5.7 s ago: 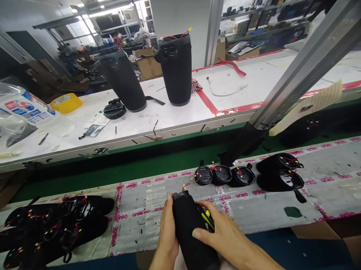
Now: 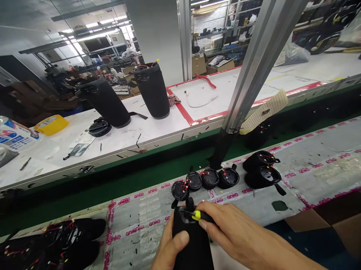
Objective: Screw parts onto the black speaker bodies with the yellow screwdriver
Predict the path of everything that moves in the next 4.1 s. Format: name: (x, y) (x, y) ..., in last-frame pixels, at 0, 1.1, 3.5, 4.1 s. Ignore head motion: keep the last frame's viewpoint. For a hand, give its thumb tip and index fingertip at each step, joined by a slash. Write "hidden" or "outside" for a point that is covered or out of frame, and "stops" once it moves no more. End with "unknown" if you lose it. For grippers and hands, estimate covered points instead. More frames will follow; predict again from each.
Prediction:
black speaker body: hidden (192, 244) (182, 237) (183, 240)
yellow and black screwdriver: (197, 215) (205, 225) (213, 224) (207, 232)
right hand: (205, 227)/(194, 216) (214, 227)/(205, 228) (214, 227)/(202, 223) (209, 226)/(203, 230)

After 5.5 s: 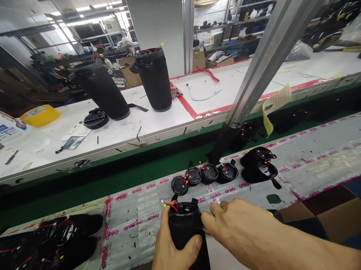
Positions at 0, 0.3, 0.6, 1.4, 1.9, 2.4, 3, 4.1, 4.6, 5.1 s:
black speaker body: (188, 234) (188, 232) (188, 233) (188, 232) (189, 233) (191, 235) (190, 233) (189, 233) (188, 233) (196, 230)
yellow and black screwdriver: hidden hidden hidden hidden hidden hidden (216, 218) hidden (215, 220) (209, 207)
left hand: (192, 232)/(171, 205) (193, 229)/(173, 202) (194, 228)/(174, 201) (191, 231)/(173, 203) (194, 233)/(174, 202) (196, 235)/(175, 203) (194, 228)/(178, 202) (195, 230)/(176, 200) (192, 226)/(173, 201) (185, 224)/(179, 201)
right hand: (226, 231)/(217, 237) (212, 223)/(211, 228) (208, 222)/(208, 227) (219, 226)/(209, 231) (214, 224)/(210, 230) (228, 230)/(216, 236) (211, 218)/(208, 222) (229, 226)/(214, 227) (210, 217)/(207, 223) (195, 215)/(194, 193)

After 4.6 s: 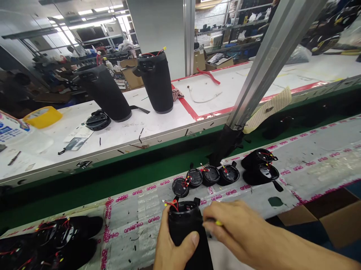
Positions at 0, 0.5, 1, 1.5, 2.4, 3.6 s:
black speaker body: (190, 235) (197, 232) (191, 233) stops
yellow and black screwdriver: (217, 223) (211, 209) (216, 224) (213, 220) hidden hidden
left hand: (194, 228)/(175, 202) (187, 226)/(181, 203) (186, 239)/(184, 198) (193, 231)/(182, 198) (194, 237)/(183, 199) (192, 236)/(182, 198)
right hand: (212, 219)/(210, 225) (197, 217)/(196, 195) (203, 207)/(199, 203) (210, 220)/(208, 224) (211, 222)/(211, 229) (214, 221)/(213, 229)

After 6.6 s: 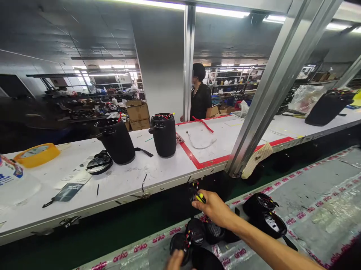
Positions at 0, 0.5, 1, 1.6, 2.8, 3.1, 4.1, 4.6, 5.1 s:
black speaker body: (195, 198) (229, 212) stops
yellow and black screwdriver: (200, 198) outside (231, 265) hidden hidden hidden hidden hidden hidden
right hand: (193, 204)/(198, 207) outside outside outside outside outside outside outside outside

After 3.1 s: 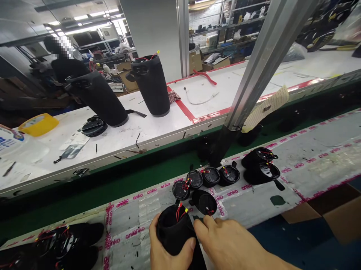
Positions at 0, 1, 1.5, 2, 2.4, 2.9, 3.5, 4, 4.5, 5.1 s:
black speaker body: (180, 238) (185, 243) (184, 247) (184, 243) (183, 246) (182, 246) (181, 244) (184, 246) stops
left hand: (186, 232)/(161, 214) (182, 236)/(171, 208) (187, 241)/(172, 210) (177, 236)/(176, 208) (179, 239)/(171, 208) (186, 238)/(172, 209) (180, 237)/(171, 209) (175, 236)/(173, 205) (176, 239)/(174, 206) (178, 240)/(174, 207)
right hand: (215, 243)/(200, 235) (215, 230)/(201, 230) (212, 233)/(201, 234) (197, 225)/(201, 230) (198, 230)/(200, 234) (211, 231)/(204, 237) (200, 231)/(199, 232) (206, 223)/(200, 225) (198, 226)/(200, 227) (200, 228)/(202, 227)

